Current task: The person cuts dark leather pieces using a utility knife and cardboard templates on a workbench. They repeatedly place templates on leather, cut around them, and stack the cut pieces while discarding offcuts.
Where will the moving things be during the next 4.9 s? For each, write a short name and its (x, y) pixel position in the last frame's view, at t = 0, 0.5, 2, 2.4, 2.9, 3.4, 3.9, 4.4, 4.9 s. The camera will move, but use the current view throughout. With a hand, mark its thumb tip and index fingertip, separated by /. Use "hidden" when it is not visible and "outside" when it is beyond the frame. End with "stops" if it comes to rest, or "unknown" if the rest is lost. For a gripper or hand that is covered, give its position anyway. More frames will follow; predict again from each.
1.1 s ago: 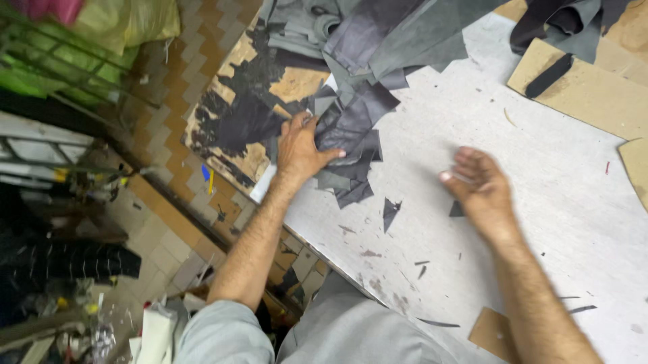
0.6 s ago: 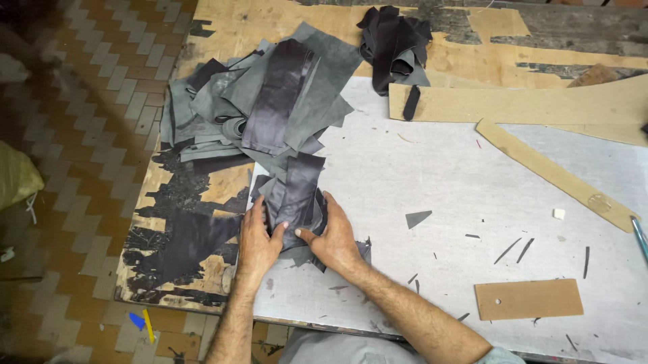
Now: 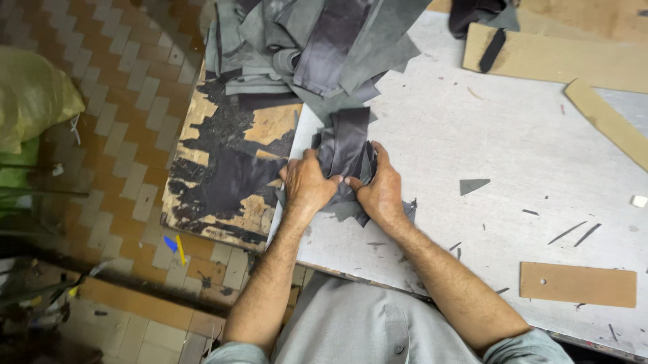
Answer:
bunch of small dark and grey leather pieces: (344, 162) (341, 165) outside outside outside outside outside outside hidden
stack of long dark leather strips: (332, 40) (332, 40) (332, 40) (332, 40) (341, 12) (359, 22) outside outside outside
left hand: (339, 182)/(313, 158) (343, 178)/(320, 151) outside (475, 21)/outside (329, 66)/(302, 39) (354, 36)/(359, 17) outside (449, 23)/outside (467, 32)/(495, 11)
right hand: (343, 181)/(374, 142) (353, 180)/(379, 143) (466, 172)/(496, 152) (468, 169)/(499, 148) (471, 164)/(501, 144) (471, 161)/(501, 141) (469, 165)/(499, 145) (474, 167)/(496, 150) outside

